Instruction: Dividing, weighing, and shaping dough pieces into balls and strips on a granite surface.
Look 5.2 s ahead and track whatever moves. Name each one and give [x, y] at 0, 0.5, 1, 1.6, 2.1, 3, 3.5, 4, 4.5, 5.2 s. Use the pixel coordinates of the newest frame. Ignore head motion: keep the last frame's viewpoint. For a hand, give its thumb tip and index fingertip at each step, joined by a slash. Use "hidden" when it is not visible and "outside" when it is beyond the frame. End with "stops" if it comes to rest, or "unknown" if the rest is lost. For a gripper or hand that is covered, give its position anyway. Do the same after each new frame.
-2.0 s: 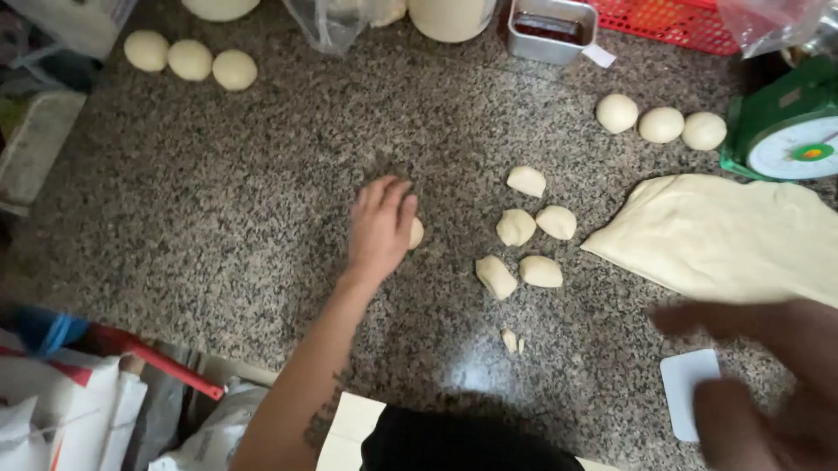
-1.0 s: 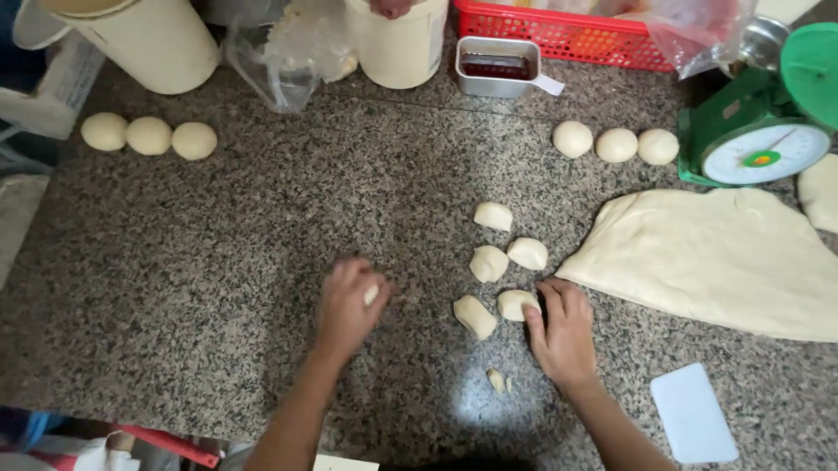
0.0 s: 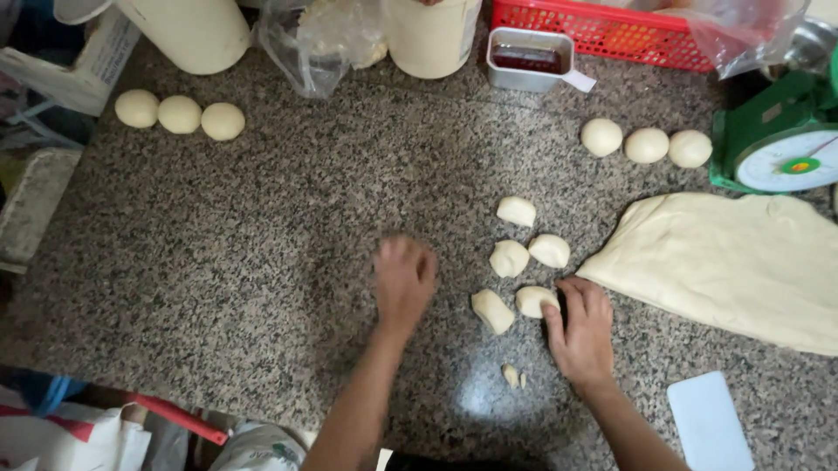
small dough piece: [407, 268] [416, 312] [400, 288] [426, 296] [408, 309] [396, 287] [411, 321] [397, 324] [626, 178] [618, 177]
left hand: [429, 260]/[421, 261] [443, 298]/[432, 296] [423, 281]/[418, 274] [454, 288]/[441, 286] [436, 295]/[428, 295] [424, 280]/[413, 282] [441, 312]/[430, 303] [414, 332]/[406, 301] [633, 189]/[651, 159] [490, 218]/[487, 205]

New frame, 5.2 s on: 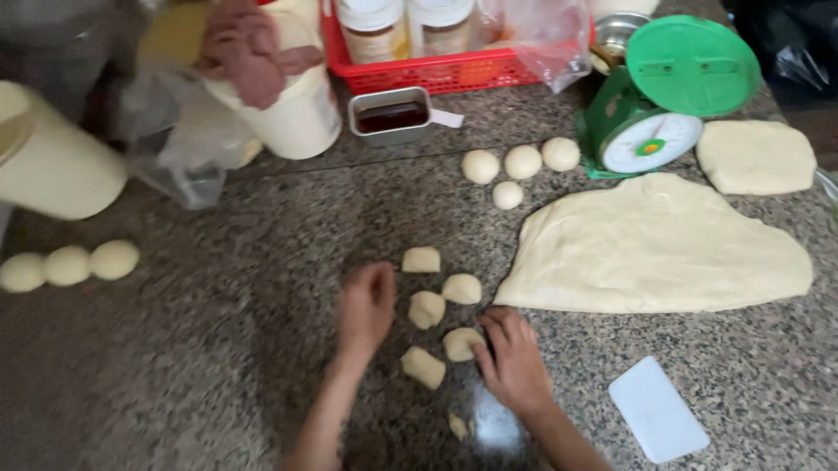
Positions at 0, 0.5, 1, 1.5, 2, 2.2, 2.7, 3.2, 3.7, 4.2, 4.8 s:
small dough piece: [426, 309] [358, 339] [362, 383] [334, 382] [309, 354] [342, 390] [333, 386] [315, 345] [329, 367] [348, 389] [319, 344]
left hand: [396, 277]/[393, 264] [369, 348]/[353, 320] [386, 367]/[378, 376] [353, 363]/[342, 360] [338, 339]/[332, 349] [360, 365]/[356, 371] [355, 368]/[347, 367] [344, 333]/[334, 334] [351, 340]/[349, 360] [371, 367]/[365, 368] [348, 331]/[338, 333]

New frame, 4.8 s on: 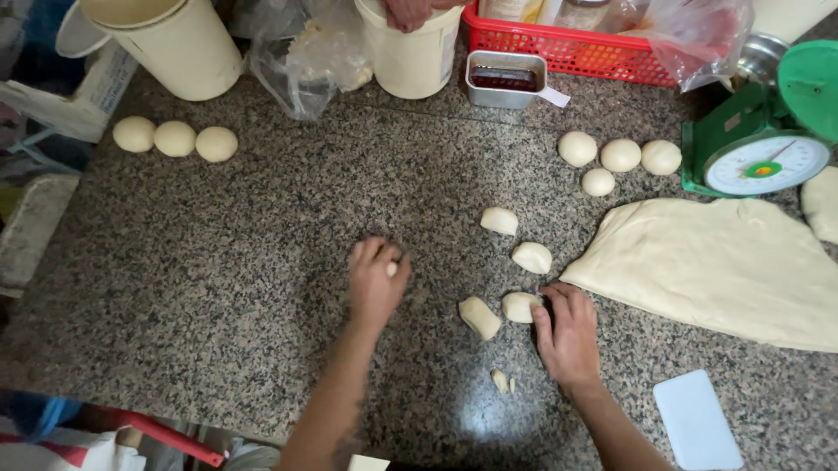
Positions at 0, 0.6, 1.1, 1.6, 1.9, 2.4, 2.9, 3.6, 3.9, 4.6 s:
small dough piece: [388, 270] [407, 323] [390, 315] [388, 294] [394, 331] [396, 317] [581, 160] [571, 169] [565, 174] [565, 174]
small dough piece: [499, 221] [499, 221] [499, 221] [499, 221] [499, 221] [499, 221] [499, 221] [499, 221] [507, 218] [408, 293]
left hand: [415, 265]/[405, 265] [432, 309]/[422, 308] [411, 304]/[404, 297] [414, 288]/[403, 284] [419, 322]/[405, 311] [406, 331]/[406, 289] [582, 177]/[591, 144] [565, 184]/[567, 149] [505, 217]/[507, 199] [399, 262]/[402, 248]

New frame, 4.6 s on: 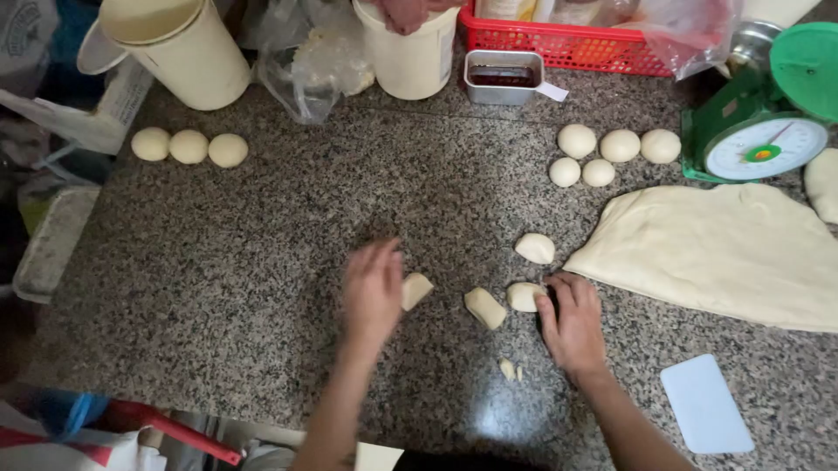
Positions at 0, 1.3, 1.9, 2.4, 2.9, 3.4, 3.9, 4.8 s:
small dough piece: [414, 290] [382, 253] [408, 295] [405, 294] [397, 287] [386, 268] [398, 254] [409, 288]
left hand: [404, 261]/[406, 248] [407, 241]/[398, 257] [426, 270]/[419, 284] [415, 274]/[410, 287] [422, 271]/[412, 277] [409, 257]/[404, 270] [417, 251]/[410, 257] [425, 279]/[415, 281]
right hand: [537, 297]/[546, 282] [539, 296]/[544, 284] [537, 295]/[546, 282] outside outside [523, 285]/[525, 276] [519, 287]/[521, 278] [525, 282]/[528, 272]

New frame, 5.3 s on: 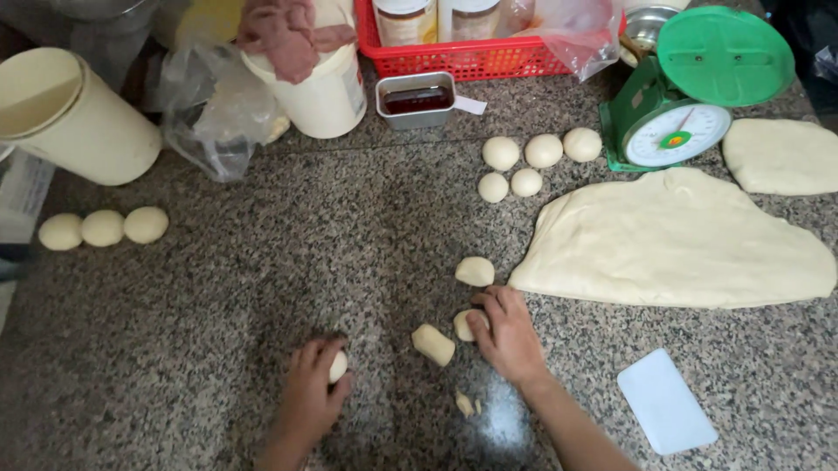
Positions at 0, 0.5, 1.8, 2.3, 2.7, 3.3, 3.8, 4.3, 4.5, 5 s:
small dough piece: [335, 366] [471, 150] [463, 156] stops
small dough piece: [469, 324] [471, 318] [342, 344] [356, 349] [356, 341] [344, 307] [361, 304] [374, 321] [344, 298] [351, 292]
oblong dough piece: [433, 344] [433, 344] hidden [429, 340] [451, 309] stops
left hand: [352, 368]/[346, 338] [476, 166]/[477, 137] [318, 377]/[294, 352] [377, 339]/[374, 334] [378, 319]/[364, 326] [368, 297]/[361, 314] [381, 295]/[373, 310] [389, 302]/[379, 318] [372, 289]/[365, 298] [372, 284]/[366, 292]
right hand: [470, 315]/[475, 299] [471, 312]/[477, 293] [350, 336]/[344, 319] [418, 355]/[437, 334] [445, 317]/[451, 294] [454, 314]/[460, 290] stops

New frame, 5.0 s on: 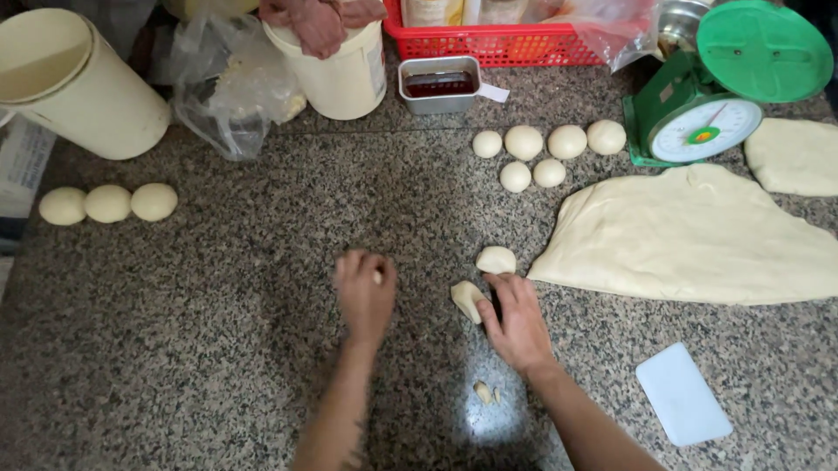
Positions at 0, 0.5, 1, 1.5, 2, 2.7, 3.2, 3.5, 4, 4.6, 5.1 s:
small dough piece: [373, 276] [399, 298] [398, 319] [379, 316] [379, 325] [492, 167] [484, 173] stops
oblong dough piece: [467, 301] [467, 301] [467, 301] [467, 301] [467, 301] [467, 301] [467, 301] [466, 293] [413, 318] [392, 321] [378, 286]
small dough piece: [495, 259] [495, 259] [495, 259] [495, 259] [495, 259] [495, 259] [495, 259] [495, 259] [488, 257] [486, 295] [482, 297]
left hand: [394, 269]/[387, 277] [419, 287]/[408, 301] [418, 297]/[411, 312] [402, 300]/[396, 311] [406, 322]/[390, 304] [500, 181]/[496, 148] [432, 276]/[422, 241] [400, 341]/[385, 305] [407, 302]/[402, 288] [417, 308]/[412, 298] [411, 283]/[401, 281]
right hand: [478, 298]/[484, 277] [478, 300]/[484, 277] [477, 300]/[483, 278] [479, 298]/[486, 276] [479, 296]/[487, 274] [480, 300]/[487, 269] [467, 311]/[483, 273] [456, 309]/[462, 277] [457, 285]/[461, 271] [482, 288]/[489, 286] [480, 297]/[490, 282]

